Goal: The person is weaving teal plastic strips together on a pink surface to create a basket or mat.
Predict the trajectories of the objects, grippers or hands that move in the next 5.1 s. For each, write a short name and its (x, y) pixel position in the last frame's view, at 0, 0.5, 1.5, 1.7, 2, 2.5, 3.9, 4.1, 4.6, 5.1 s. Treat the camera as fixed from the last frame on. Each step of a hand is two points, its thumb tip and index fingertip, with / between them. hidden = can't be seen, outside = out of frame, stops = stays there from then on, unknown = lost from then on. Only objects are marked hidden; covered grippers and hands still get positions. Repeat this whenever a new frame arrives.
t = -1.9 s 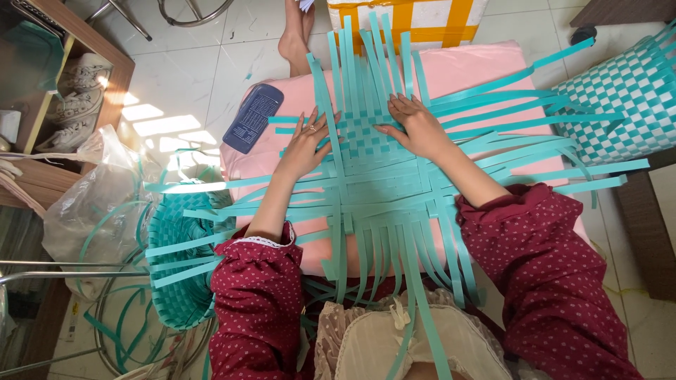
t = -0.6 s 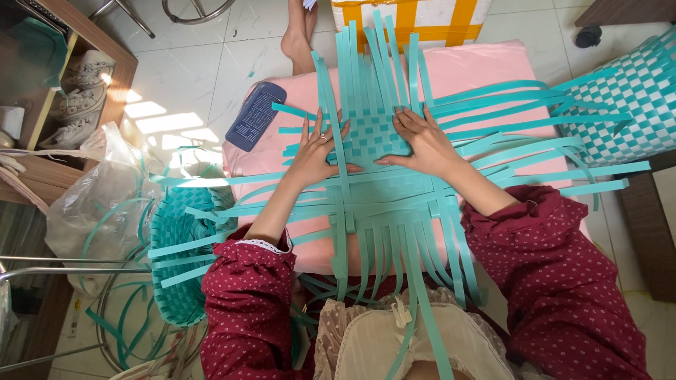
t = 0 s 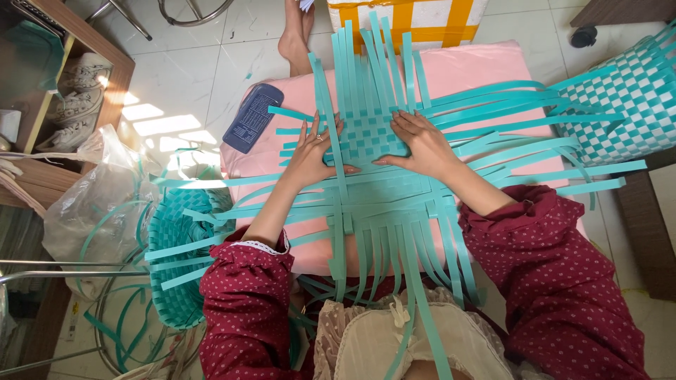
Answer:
left hand: (358, 173)/(348, 125) (355, 172)/(360, 144) (358, 174)/(356, 149) (358, 175)/(357, 151) (357, 174)/(358, 148) (357, 172)/(341, 138) (355, 173)/(337, 143) (356, 173)/(338, 141) (353, 175)/(337, 147) (340, 178)/(322, 141)
right hand: (380, 163)/(392, 121) (384, 176)/(387, 130) (384, 179)/(394, 142) (385, 179)/(393, 142) (383, 179)/(396, 130) stops

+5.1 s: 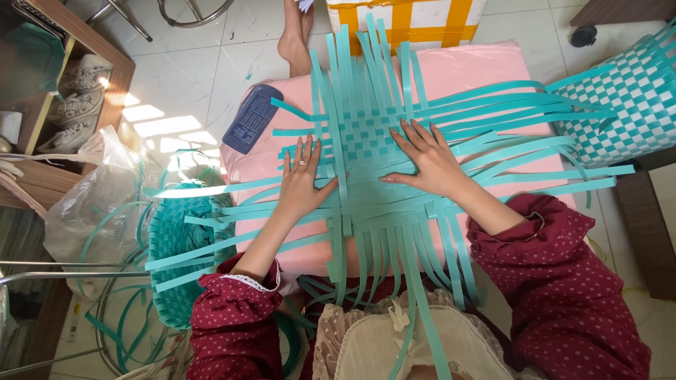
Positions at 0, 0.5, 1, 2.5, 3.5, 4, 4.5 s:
left hand: (339, 178)/(321, 141) (355, 184)/(344, 144) (360, 186)/(348, 145) (365, 196)/(356, 133) (366, 195)/(357, 135) (367, 190)/(356, 133) (375, 174)/(354, 115)
right hand: (383, 180)/(391, 129) (379, 182)/(383, 134) (381, 180)/(384, 136) (368, 167)/(375, 126) (370, 165)/(377, 130) (372, 165)/(377, 131) (366, 151)/(377, 110)

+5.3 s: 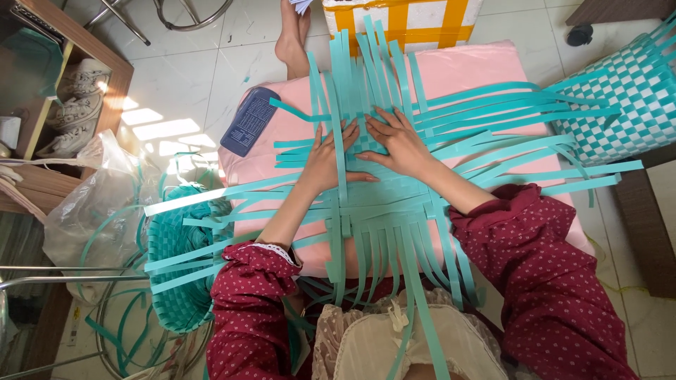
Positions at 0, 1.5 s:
right hand: (358, 157)/(365, 125) (389, 158)/(404, 122)

